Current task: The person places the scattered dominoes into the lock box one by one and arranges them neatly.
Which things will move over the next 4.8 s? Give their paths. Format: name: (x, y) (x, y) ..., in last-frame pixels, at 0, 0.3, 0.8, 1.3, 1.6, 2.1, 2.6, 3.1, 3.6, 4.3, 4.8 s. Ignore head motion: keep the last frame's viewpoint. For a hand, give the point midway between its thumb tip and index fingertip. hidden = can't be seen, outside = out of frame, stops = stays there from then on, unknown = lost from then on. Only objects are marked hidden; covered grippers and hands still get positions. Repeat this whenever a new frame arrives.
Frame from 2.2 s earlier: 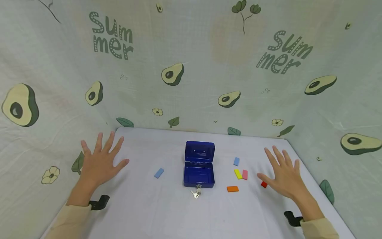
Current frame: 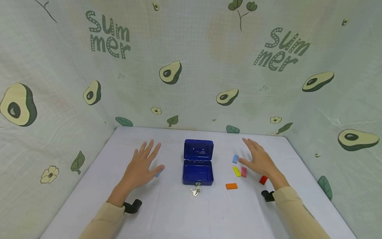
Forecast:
right hand: (244, 151) (242, 150) (240, 150) (239, 151) (239, 152) (238, 157) (237, 160) (238, 160) (238, 161) (237, 161) (233, 159)

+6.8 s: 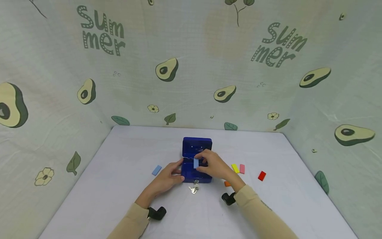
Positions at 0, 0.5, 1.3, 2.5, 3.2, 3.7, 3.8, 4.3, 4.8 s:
light blue domino: (196, 163) (192, 165) (189, 167) (187, 169) stops
right hand: (197, 166) (193, 167) (189, 169) (187, 171) (186, 172) (186, 171) (187, 171) (192, 170) (201, 169)

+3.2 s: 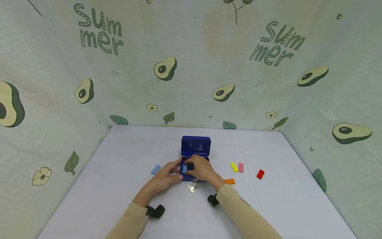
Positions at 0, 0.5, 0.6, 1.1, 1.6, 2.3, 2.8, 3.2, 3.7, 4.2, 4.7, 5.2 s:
right hand: (185, 171) (185, 170) (186, 170) (191, 169) (200, 168) (224, 161) (232, 163) (234, 166) (235, 168) stops

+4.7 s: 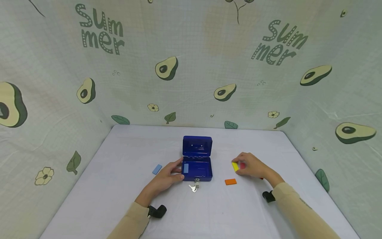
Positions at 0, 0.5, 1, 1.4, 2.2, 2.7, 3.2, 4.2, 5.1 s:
yellow domino: (235, 167) (235, 167) (233, 164) (227, 161) (213, 161) (204, 163) (199, 164) (193, 165) (191, 167)
right hand: (236, 169) (237, 169) (235, 167) (228, 164) (213, 164) (204, 165) (199, 166) (193, 168) (191, 169)

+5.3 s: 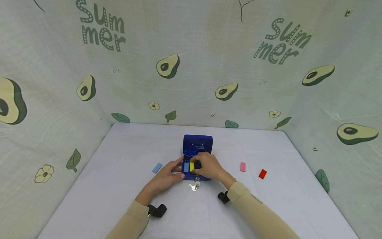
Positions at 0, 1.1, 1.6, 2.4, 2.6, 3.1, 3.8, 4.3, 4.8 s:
right hand: (191, 169) (191, 170) (191, 170) (190, 170) (191, 169) (195, 168) (203, 165) (222, 162) (237, 163)

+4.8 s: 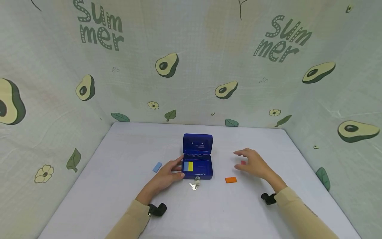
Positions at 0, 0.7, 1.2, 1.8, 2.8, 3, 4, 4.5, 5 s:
pink domino: (243, 163) (243, 163) (243, 165) (243, 165) (233, 162) (230, 162) (214, 161) (206, 161) (202, 162)
right hand: (237, 162) (244, 166) (245, 167) (245, 167) (234, 164) (231, 164) (214, 164) (206, 164) (202, 165)

